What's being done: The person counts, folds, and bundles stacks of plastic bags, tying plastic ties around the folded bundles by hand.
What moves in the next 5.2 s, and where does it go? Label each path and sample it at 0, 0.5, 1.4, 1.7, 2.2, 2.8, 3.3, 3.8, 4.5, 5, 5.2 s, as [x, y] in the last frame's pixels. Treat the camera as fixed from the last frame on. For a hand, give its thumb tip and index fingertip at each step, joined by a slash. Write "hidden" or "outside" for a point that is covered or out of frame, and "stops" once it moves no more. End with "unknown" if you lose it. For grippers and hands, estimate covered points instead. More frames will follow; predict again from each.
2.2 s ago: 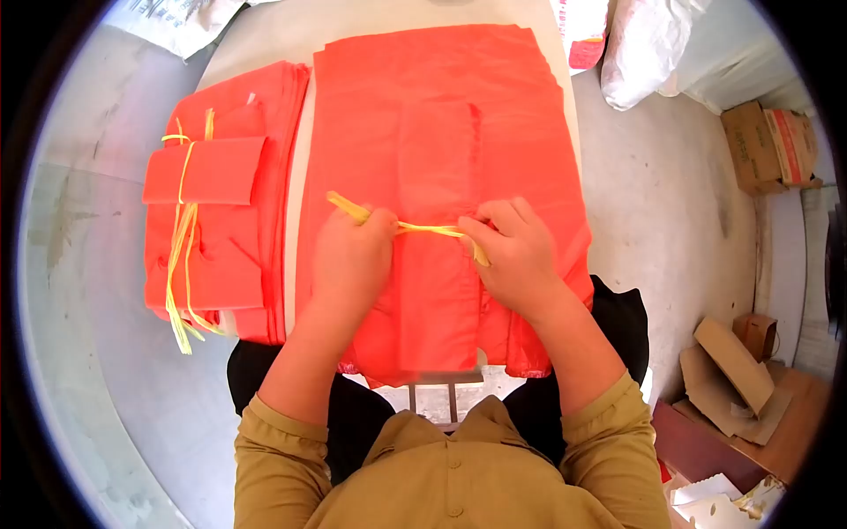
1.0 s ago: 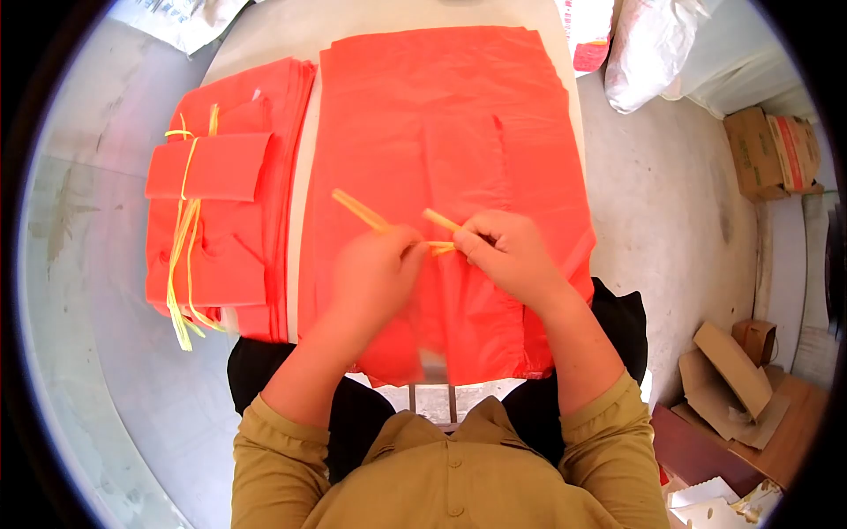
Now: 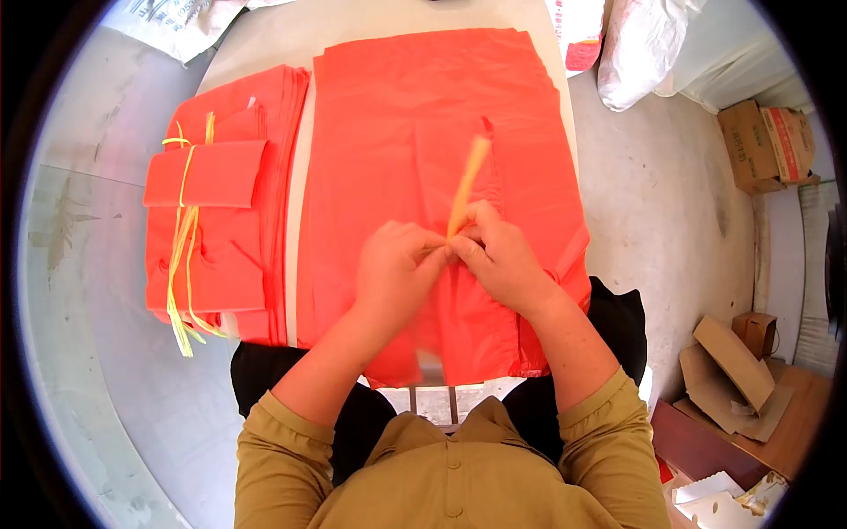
folded bundle of red plastic bags: [461, 246] [463, 245] [464, 246] [464, 247] [467, 250] [430, 255] [429, 263] [426, 261] [391, 258] [370, 256] [326, 235]
yellow plastic tie: [451, 235] [444, 236] [456, 252] [452, 247] [457, 248] [421, 248] [425, 261] [426, 272] [381, 255] [360, 263] [315, 259]
left hand: [444, 253]/[439, 241] [449, 249]/[448, 246] [442, 252]/[441, 251] [439, 250]/[437, 249] [418, 237]/[408, 215] [403, 272]/[420, 257] [405, 275]/[434, 269] [398, 252]/[401, 238] [348, 233]/[353, 217] [326, 239]/[321, 212] [274, 243]/[262, 205]
right hand: [452, 241]/[457, 236] [463, 250]/[444, 235] [466, 260]/[452, 248] [464, 258]/[456, 253] [496, 248]/[498, 212] [475, 276]/[470, 207] [457, 275]/[467, 224] [459, 291]/[470, 221] [438, 328]/[438, 265] [447, 358]/[441, 299] [426, 334]/[423, 285]

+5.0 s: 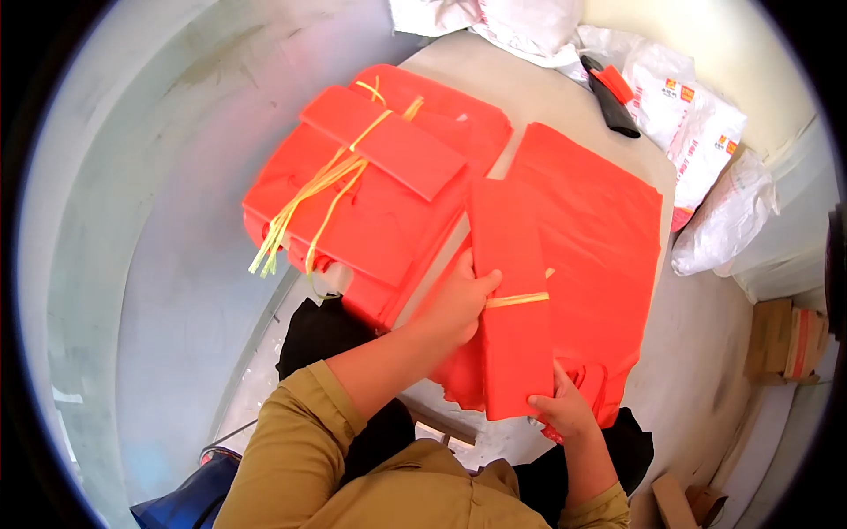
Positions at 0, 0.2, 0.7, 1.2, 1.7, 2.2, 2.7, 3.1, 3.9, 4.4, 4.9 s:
folded bundle of red plastic bags: [512, 299] [509, 267] [379, 141] [379, 134] stops
yellow plastic tie: [516, 300] [511, 281] [372, 136] [372, 127] stops
open white woven sack: hidden hidden hidden hidden hidden hidden [628, 528] [571, 512] [602, 471] [615, 472] hidden
left hand: [501, 269]/[497, 246] [492, 251]/[480, 214] [404, 194]/[394, 192] [412, 204]/[416, 203] [449, 225]/[461, 221] [510, 348]/[529, 309] [503, 327]/[526, 298] [504, 328]/[528, 301] [498, 325]/[523, 296] [505, 322]/[522, 295] [499, 306]/[508, 266]
right hand: [528, 399]/[532, 356] [527, 374]/[536, 339] [458, 182]/[472, 165] [465, 162]/[478, 150] [590, 319]/[614, 295] [564, 349]/[581, 321] [595, 375]/[626, 347] [585, 487]/[602, 491] [584, 450]/[588, 446] [656, 440]/[661, 432] [565, 381]/[566, 362]

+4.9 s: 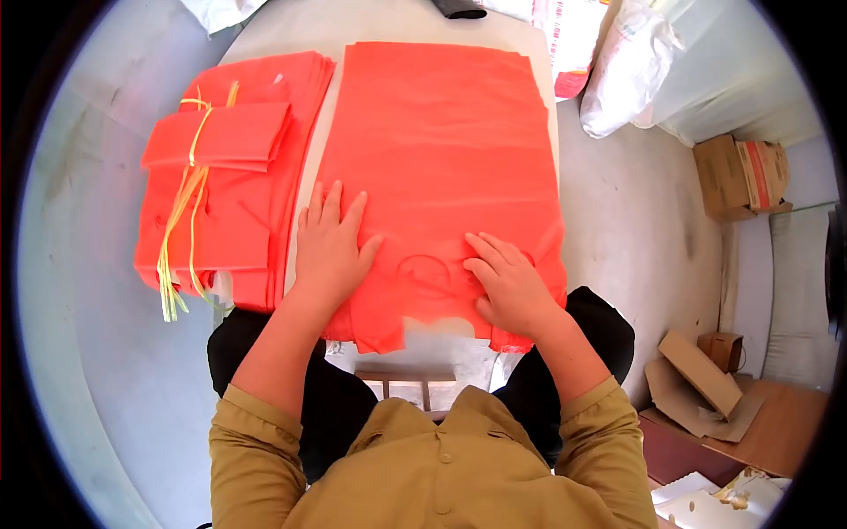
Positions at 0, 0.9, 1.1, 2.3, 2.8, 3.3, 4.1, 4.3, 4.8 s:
left hand: [372, 238]/[360, 194] [450, 251]/[455, 241] [419, 219]/[417, 195] [384, 261]/[346, 209] [379, 330]/[391, 306] [411, 222]/[423, 236] [423, 248]/[421, 225] [441, 262]/[438, 228] [439, 271]/[443, 233]
right hand: [484, 285]/[471, 265] [474, 253]/[465, 230] [479, 239]/[475, 233] [491, 213]/[483, 209] [480, 271]/[467, 261] [480, 281]/[469, 276] [480, 283]/[468, 277] [480, 282]/[469, 276] [481, 270]/[471, 262]

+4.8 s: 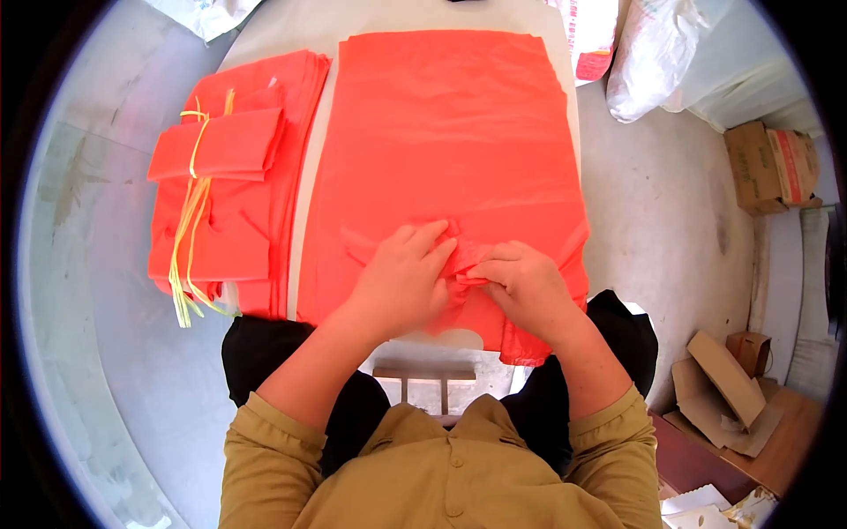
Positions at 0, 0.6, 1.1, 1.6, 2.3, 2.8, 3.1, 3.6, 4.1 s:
batch of unfolded red plastic bags: [447, 169] [467, 165] [469, 171] [475, 175] [474, 173] [458, 172] [456, 170] [452, 166] [449, 163]
left hand: [442, 282]/[446, 240] [430, 269]/[459, 244] [425, 259]/[455, 236] [423, 259]/[449, 237] [426, 272]/[460, 254] [429, 273]/[458, 258] [427, 276]/[455, 260] [430, 280]/[461, 259] [432, 283]/[459, 261]
right hand: [487, 282]/[475, 274] [484, 271]/[478, 249] [574, 225]/[587, 193] [567, 275]/[572, 227] [574, 298]/[554, 278] [548, 255]/[530, 230] [525, 262]/[517, 215] [518, 249]/[501, 209] [517, 260]/[487, 225]

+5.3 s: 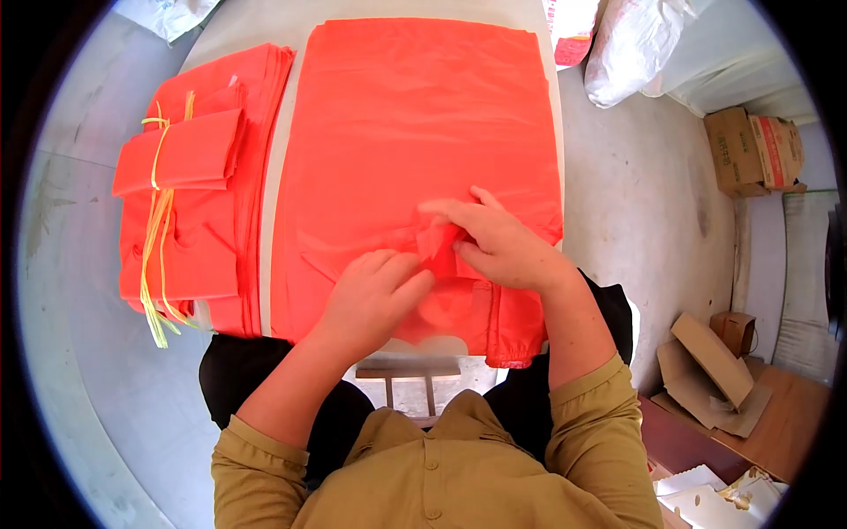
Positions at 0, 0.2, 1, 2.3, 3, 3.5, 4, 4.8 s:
batch of unfolded red plastic bags: [423, 159] [423, 158] [429, 155] [431, 154] [424, 147] stops
left hand: [410, 295]/[427, 274] [408, 295]/[426, 269] [412, 288]/[434, 268] [425, 264]/[427, 249] [399, 269]/[424, 239] [357, 271]/[381, 236] [346, 268]/[365, 242] [382, 266]/[408, 232]
right hand: [466, 244]/[423, 212] [455, 249]/[413, 213] [449, 230]/[434, 196] [465, 279]/[450, 269] [465, 267]/[444, 245] [470, 259]/[447, 235] [466, 255]/[440, 227] [462, 260]/[441, 233]

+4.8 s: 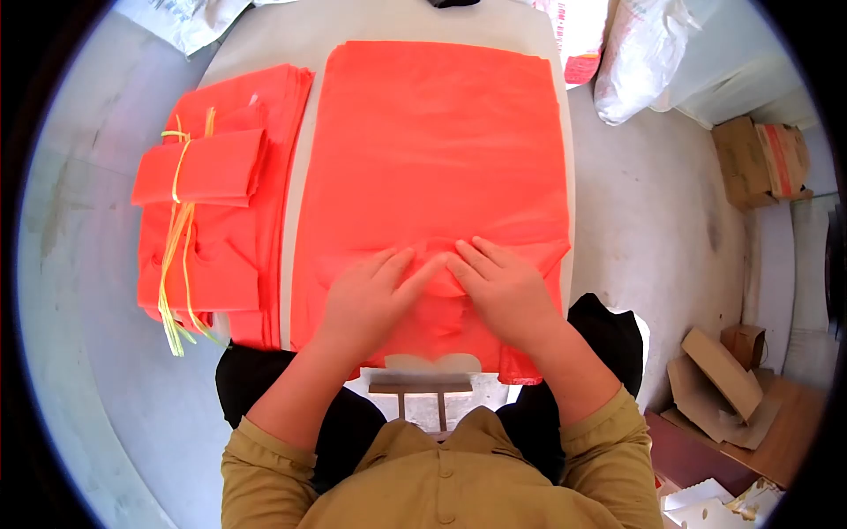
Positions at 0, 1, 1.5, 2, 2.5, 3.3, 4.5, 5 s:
batch of unfolded red plastic bags: [438, 172] [454, 192] [445, 196] [442, 195] [442, 196] [445, 201] [654, 396] [451, 237]
left hand: [401, 287]/[426, 255] [379, 295]/[392, 277] [380, 318]/[392, 299] [382, 320]/[393, 299] [386, 321]/[401, 299] [347, 318]/[372, 288] [494, 411]/[518, 383] [395, 334]/[399, 313]
right hand: [477, 282]/[458, 256] [566, 244]/[562, 223] [547, 219]/[557, 189] [548, 217]/[556, 194] [551, 218]/[556, 199] [565, 227]/[547, 213] [791, 280]/[789, 261] [433, 112]/[433, 114]

